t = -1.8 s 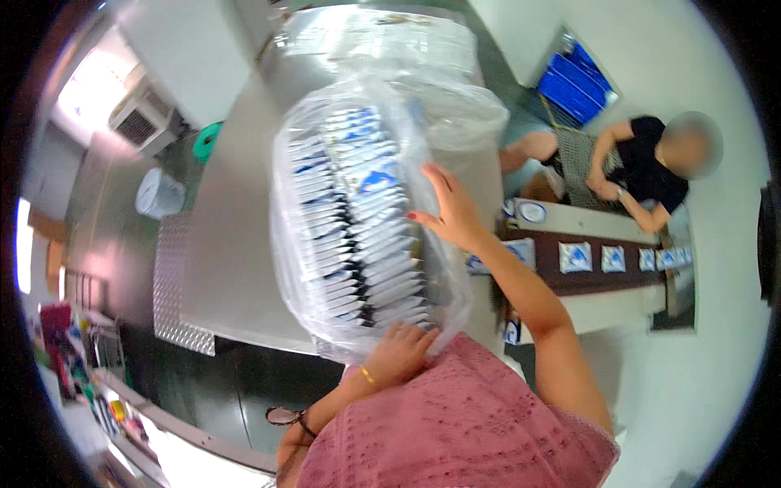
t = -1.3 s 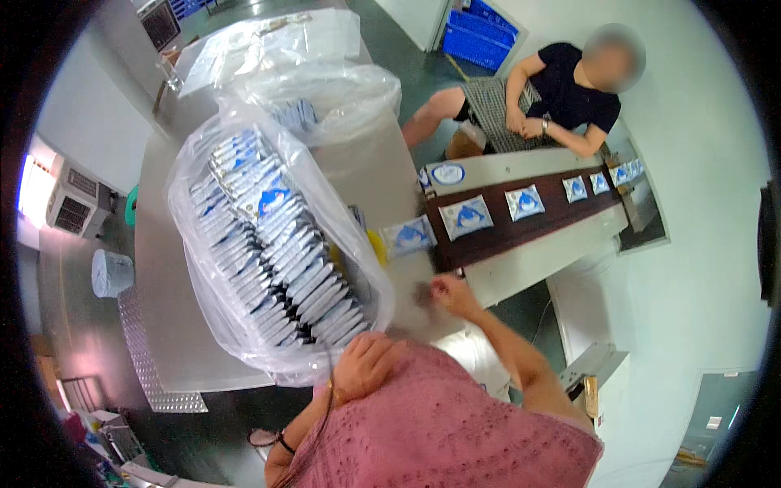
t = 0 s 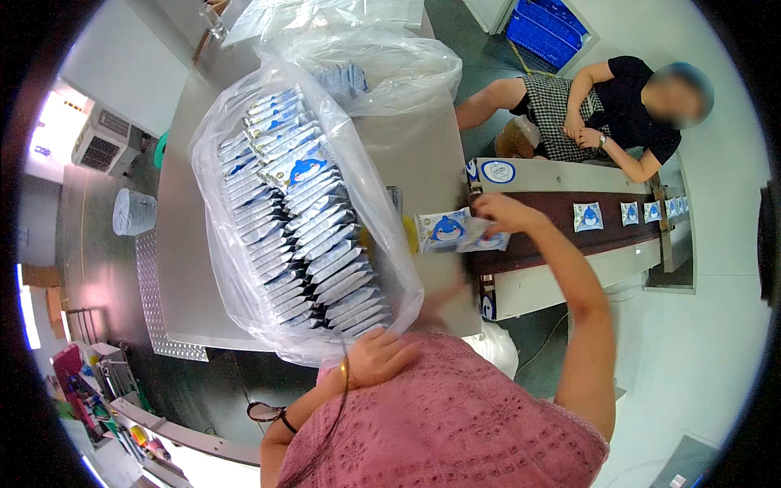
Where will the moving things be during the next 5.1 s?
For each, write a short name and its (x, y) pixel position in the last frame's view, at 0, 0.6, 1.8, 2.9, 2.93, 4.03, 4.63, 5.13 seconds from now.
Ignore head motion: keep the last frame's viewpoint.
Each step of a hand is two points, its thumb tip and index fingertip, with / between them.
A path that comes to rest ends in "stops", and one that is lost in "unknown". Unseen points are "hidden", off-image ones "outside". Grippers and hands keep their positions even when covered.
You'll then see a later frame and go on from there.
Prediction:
bunch of blue-and-white packets: (461, 231) (419, 320) (283, 159) (294, 156) (294, 156) hidden hidden hidden
bunch of blue-and-white packets: hidden hidden hidden (457, 231) (457, 231) (438, 235) (468, 262) (317, 227)
left hand: (403, 362)/(415, 351) (387, 360)/(393, 343) (322, 215)/(304, 166) (318, 212)/(313, 167) (318, 211)/(313, 167) (312, 213)/(307, 168) (304, 213)/(301, 171) (284, 220)/(274, 189)
right hand: (490, 236)/(486, 219) (443, 314)/(450, 277) (327, 133)/(327, 136) (478, 207)/(474, 201) (481, 218)/(478, 213) (445, 247)/(438, 226) (452, 281)/(474, 246) (328, 258)/(298, 213)

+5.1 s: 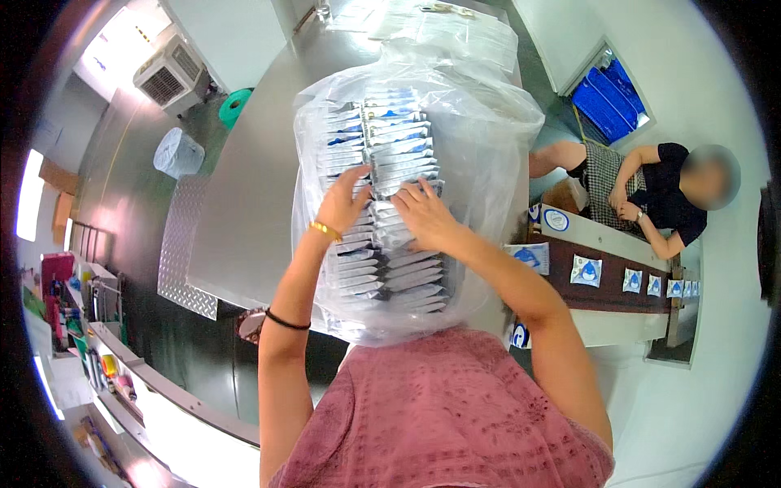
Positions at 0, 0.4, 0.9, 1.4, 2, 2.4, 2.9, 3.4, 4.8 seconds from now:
bunch of blue-and-white packets: hidden hidden (525, 258) (525, 258) (525, 258) (525, 258) (512, 271) (514, 316) (439, 282)
left hand: (375, 203)/(374, 172) (402, 250)/(400, 199) (398, 247)/(398, 195) (396, 247)/(398, 195) (395, 247)/(397, 195) (400, 250)/(401, 197) (402, 252)/(400, 198) (398, 247)/(401, 202) (402, 286)/(410, 241)
right hand: (407, 249)/(395, 200) (433, 276)/(438, 232) (496, 292)/(499, 286) (448, 328)/(448, 316) (535, 275)/(537, 272) (578, 272)/(582, 257) (491, 277)/(488, 253) (507, 313)/(523, 289) (426, 358)/(425, 328)

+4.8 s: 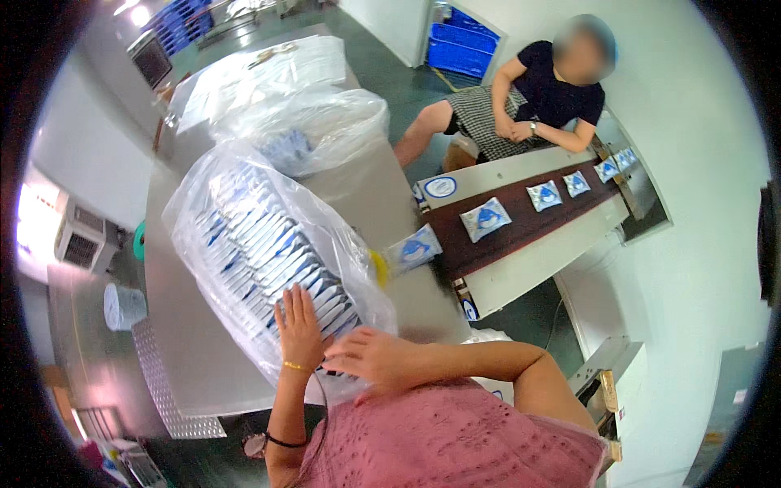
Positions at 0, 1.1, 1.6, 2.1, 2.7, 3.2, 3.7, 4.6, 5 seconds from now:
bunch of blue-and-white packets: (412, 249) (412, 249) (412, 249) (417, 261) (438, 296) (350, 355) (340, 354) (345, 349) (345, 349)
left hand: (325, 331)/(303, 292) (330, 339)/(302, 294) (333, 341)/(305, 295) (334, 341)/(304, 295) (339, 350)/(340, 345) (366, 405)/(362, 385) (345, 406)/(343, 389) (346, 372)/(349, 348) (336, 376)/(338, 354)
right hand: (356, 390)/(339, 365) (409, 304)/(404, 289) (475, 229)/(469, 214) (418, 272)/(411, 258) (447, 315)/(428, 273) (371, 360)/(336, 336) (387, 375)/(357, 349) (457, 243)/(458, 234) (511, 204)/(510, 194)

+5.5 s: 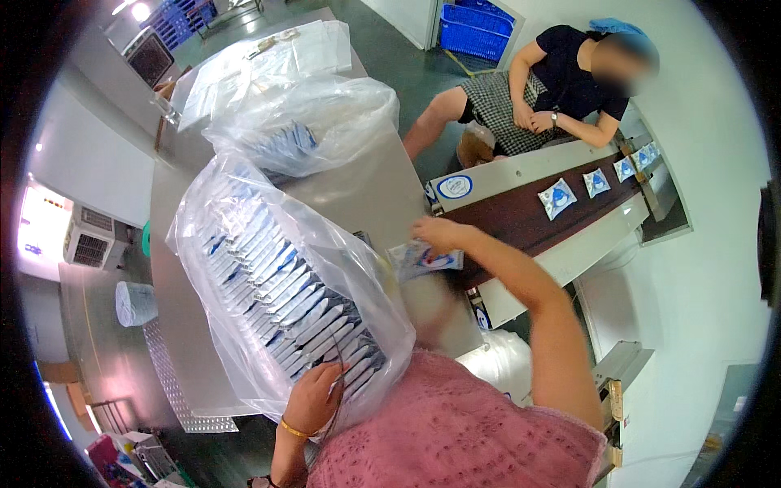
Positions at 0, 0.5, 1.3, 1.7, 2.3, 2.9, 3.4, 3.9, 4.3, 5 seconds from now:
bunch of blue-and-white packets: (425, 257) (371, 303) (273, 381) (288, 377) (287, 362) (288, 365) (288, 365) (288, 365) (288, 365) hidden
bunch of blue-and-white packets: hidden hidden (419, 259) (419, 259) (419, 259) (419, 259) (419, 259) (422, 264) (363, 293) (240, 347)
left hand: (342, 387)/(345, 369) (301, 390)/(296, 372) (276, 421)/(272, 419) (278, 425)/(276, 419) (316, 368)/(300, 361) (316, 376)/(301, 365) (314, 378)/(300, 364) (317, 371)/(303, 359) (299, 370)/(296, 358) (291, 386)/(293, 377)
right hand: (433, 262)/(418, 242) (426, 320)/(424, 293) (300, 389)/(284, 356) (313, 388)/(294, 373) (427, 290)/(430, 275) (472, 245)/(472, 237) (524, 210)/(519, 197) (426, 270)/(421, 254) (434, 336)/(427, 304) (267, 355)/(251, 315)

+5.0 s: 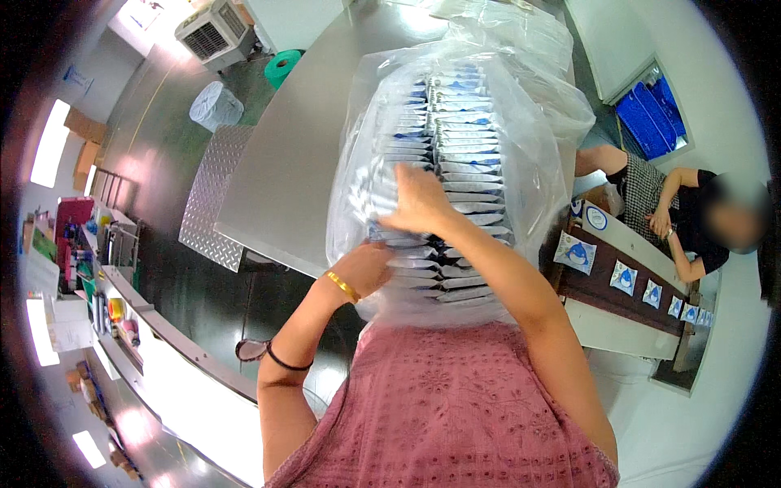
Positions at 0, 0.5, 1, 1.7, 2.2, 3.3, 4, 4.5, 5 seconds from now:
bunch of blue-and-white packets: (379, 195) (393, 221) (401, 227) (399, 210) (399, 210) (399, 210) hidden hidden hidden
bunch of blue-and-white packets: hidden hidden (562, 246) (562, 246) (562, 246) (533, 298) (384, 174) (393, 171) (365, 185)
left hand: (381, 266)/(387, 260) (355, 206)/(345, 199) (420, 185)/(419, 163) (402, 223)/(397, 204) (399, 224)/(396, 204) (402, 224)/(400, 203) (368, 204)/(339, 174) (378, 170)/(381, 156) (365, 156)/(369, 152)
right hand: (391, 222)/(405, 177) (400, 249)/(401, 206) (389, 261)/(388, 216) (563, 278)/(568, 269) (616, 278)/(619, 263) (517, 299)/(536, 283) (396, 199)/(394, 151) (383, 208)/(393, 168) (355, 212)/(359, 207)

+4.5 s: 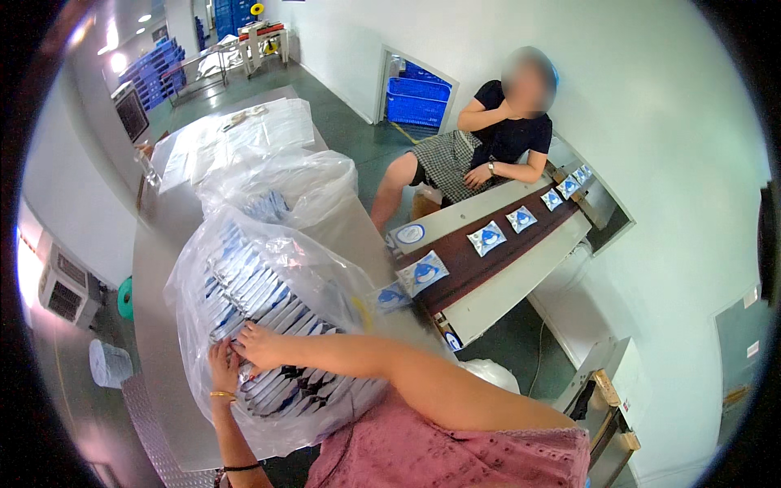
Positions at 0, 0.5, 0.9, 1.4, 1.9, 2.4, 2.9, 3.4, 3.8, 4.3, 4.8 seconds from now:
bunch of blue-and-white packets: (239, 349) (232, 371) (243, 355) (243, 355) (243, 355) (243, 355) (243, 355) hidden hidden hidden hidden
bunch of blue-and-white packets: (390, 296) (390, 296) (390, 296) (390, 296) (390, 296) (390, 264) (389, 228) (228, 330) (229, 322) stops
left hand: (233, 354)/(228, 341) (217, 351)/(220, 344) (240, 354)/(228, 347) (240, 353)/(229, 344) (240, 356)/(231, 348) (248, 347)/(235, 341) (232, 330)/(238, 328) (185, 338)/(186, 338) (226, 314)/(221, 308) (222, 315)/(216, 313) (219, 316)/(212, 312)
right hand: (256, 378)/(239, 345) (242, 396)/(242, 389) (348, 296)/(340, 281) (482, 244)/(478, 238) (450, 271)/(442, 260) (403, 337)/(393, 312) (391, 255)/(392, 224) (243, 341)/(219, 315) (271, 360)/(256, 329) (397, 313)/(396, 291) (466, 256)/(464, 249)

